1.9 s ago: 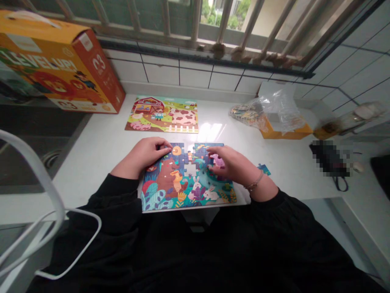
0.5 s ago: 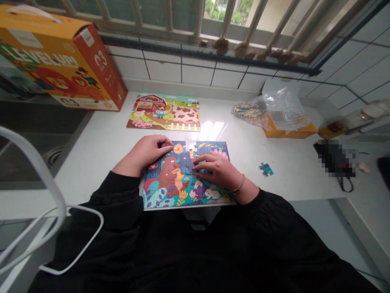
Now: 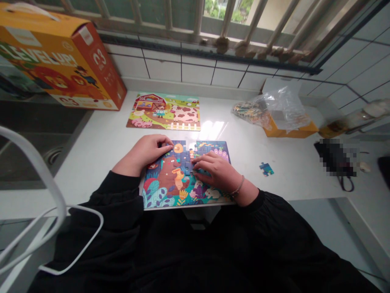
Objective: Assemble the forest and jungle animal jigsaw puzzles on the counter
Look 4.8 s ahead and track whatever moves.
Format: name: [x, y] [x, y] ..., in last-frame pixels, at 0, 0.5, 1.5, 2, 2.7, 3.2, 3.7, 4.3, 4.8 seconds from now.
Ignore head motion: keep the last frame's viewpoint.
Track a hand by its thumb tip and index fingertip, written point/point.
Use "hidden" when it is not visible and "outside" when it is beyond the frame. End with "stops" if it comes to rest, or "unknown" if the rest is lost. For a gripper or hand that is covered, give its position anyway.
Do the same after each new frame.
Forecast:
blue puzzle edge piece: [266, 168] [266, 168] [264, 166] [203, 146] [188, 146] hidden hidden hidden [196, 153]
left hand: [174, 148]/[172, 148] [174, 148]/[172, 148] [173, 147]/[171, 148] [173, 147]/[171, 148] [173, 147]/[172, 148] [178, 150]/[177, 147] [187, 169]/[183, 149] [174, 175]/[169, 157] [174, 199]/[167, 171]
right hand: [195, 175]/[193, 173] [195, 174]/[189, 171] [262, 171]/[264, 160] [205, 151]/[202, 146] [192, 151]/[189, 152] [188, 157]/[185, 147] [186, 160]/[187, 142] [202, 171]/[205, 151] [218, 190]/[221, 168]

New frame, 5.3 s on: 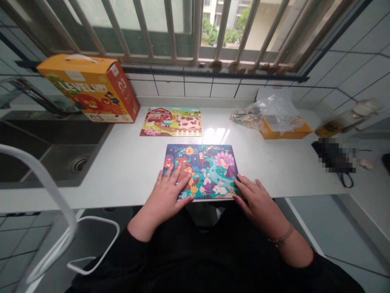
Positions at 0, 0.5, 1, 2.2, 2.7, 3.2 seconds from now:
dark blue forest animal puzzle: [202, 171] [232, 163] [235, 160] [232, 154] [229, 144] [224, 125]
clear plastic bag: [255, 116] [255, 116] [255, 116] [263, 113] [266, 108] [245, 100]
bunch of colorful jungle puzzle pieces: [246, 119] [246, 119] [246, 119] [253, 121] [257, 118] [239, 110]
left hand: [189, 197]/[191, 174] [225, 188]/[225, 168] [220, 142]/[217, 136] [238, 179]/[241, 161] [236, 164]/[238, 151] [227, 139]/[227, 133]
right hand: [236, 196]/[231, 181] [256, 185]/[257, 175] [250, 173]/[251, 158] [271, 111]/[271, 105] [284, 100]/[278, 96] [248, 86]/[242, 79]

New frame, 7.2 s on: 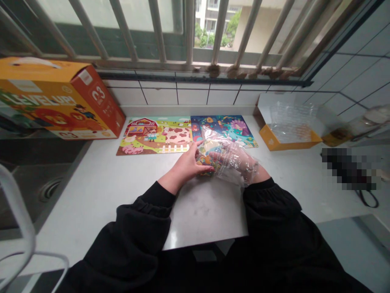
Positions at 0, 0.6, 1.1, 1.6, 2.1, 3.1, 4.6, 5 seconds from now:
clear plastic bag: [224, 158] [223, 159] [218, 159] [204, 144] [172, 130] [171, 129] [211, 127] [208, 127]
bunch of colorful jungle puzzle pieces: [208, 158] [206, 159] [205, 160] [207, 156] [210, 169] [206, 170] [192, 182] [192, 182]
left hand: [213, 169]/[205, 141] [207, 151]/[200, 143] [200, 144]/[194, 149] [178, 131]/[176, 136] [146, 125]/[146, 128] [175, 145]/[169, 138] [197, 155]/[206, 152] [198, 159]/[207, 152]

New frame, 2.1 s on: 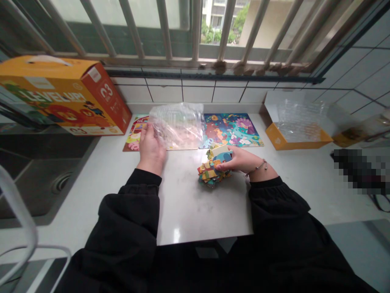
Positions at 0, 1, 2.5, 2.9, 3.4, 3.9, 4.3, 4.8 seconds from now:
clear plastic bag: [177, 126] [175, 126] [216, 124] [213, 124] [218, 126] [301, 119] [266, 143] [266, 143]
bunch of colorful jungle puzzle pieces: [214, 166] [209, 167] [196, 179] [196, 179] [196, 179] [196, 179] [196, 179] [198, 174]
left hand: [151, 121]/[151, 125] [179, 142]/[173, 135] [201, 152]/[210, 149] [202, 157]/[211, 150] [196, 147]/[203, 144] [195, 165]/[190, 152] [195, 164]/[192, 153] [209, 194]/[202, 170]
right hand: [215, 170]/[212, 158] [209, 169]/[207, 157] [215, 141]/[218, 130] [215, 140]/[217, 134] [232, 130]/[232, 125] [266, 124]/[278, 108] [212, 147]/[207, 143] [206, 161]/[199, 149]

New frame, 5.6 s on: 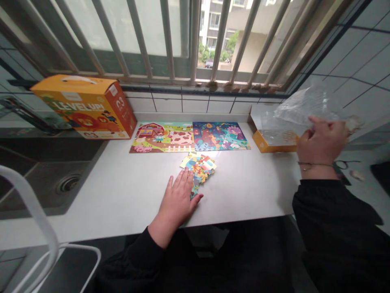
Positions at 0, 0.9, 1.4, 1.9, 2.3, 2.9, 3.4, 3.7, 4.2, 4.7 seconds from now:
clear plastic bag: [308, 110] [290, 133] stops
bunch of colorful jungle puzzle pieces: [197, 169] [196, 173] [207, 169] [208, 169] [208, 169] [208, 169] [206, 166] [204, 162] [207, 161] [207, 160]
teal and gray puzzle piece: hidden [156, 181] [163, 181] [161, 181] [161, 181] [161, 181] [161, 181] [161, 181] [143, 187] [145, 186]
green puzzle piece: hidden hidden hidden [244, 178] [249, 173] [249, 173] [249, 173] [249, 173] [262, 177] [260, 177]
orange puzzle piece: hidden hidden hidden [248, 179] [263, 173] [258, 162] [263, 163] stops
left hand: [199, 193]/[193, 173] [156, 187]/[155, 176] [165, 195]/[163, 177] [158, 187]/[150, 174] [157, 185]/[149, 175] [158, 185]/[150, 175] [198, 174]/[197, 160] [196, 181]/[197, 167] [181, 175]/[173, 162] [205, 172]/[202, 157]
right hand: [309, 132]/[308, 119] [181, 206]/[176, 187] [214, 195]/[209, 180] [246, 184]/[248, 173] [260, 176]/[264, 169] [257, 171]/[256, 164] [208, 180]/[208, 162] [208, 178]/[205, 162] [230, 168]/[236, 158] [207, 172]/[203, 159]

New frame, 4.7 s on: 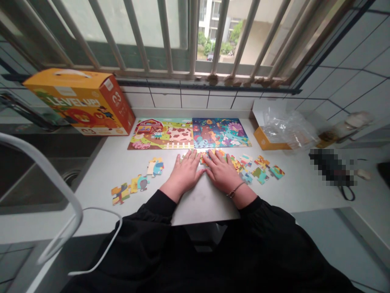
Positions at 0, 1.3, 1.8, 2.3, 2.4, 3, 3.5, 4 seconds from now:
bunch of colorful jungle puzzle pieces: [206, 158] [204, 169] [199, 166] [196, 164] [197, 163] [196, 163] [198, 163] [200, 162]
left hand: [204, 169]/[201, 155] [202, 193]/[200, 170] [195, 167]/[190, 153] [184, 168]/[186, 165] [187, 170]/[193, 163] [173, 168]/[177, 167] [185, 173]/[188, 171] [183, 172]/[188, 164]
right hand: [206, 169]/[203, 157] [213, 172]/[215, 157] [203, 184]/[197, 169] [197, 189]/[191, 172] [195, 189]/[190, 171] [196, 186]/[194, 173] [207, 181]/[207, 165] [215, 178]/[216, 161]

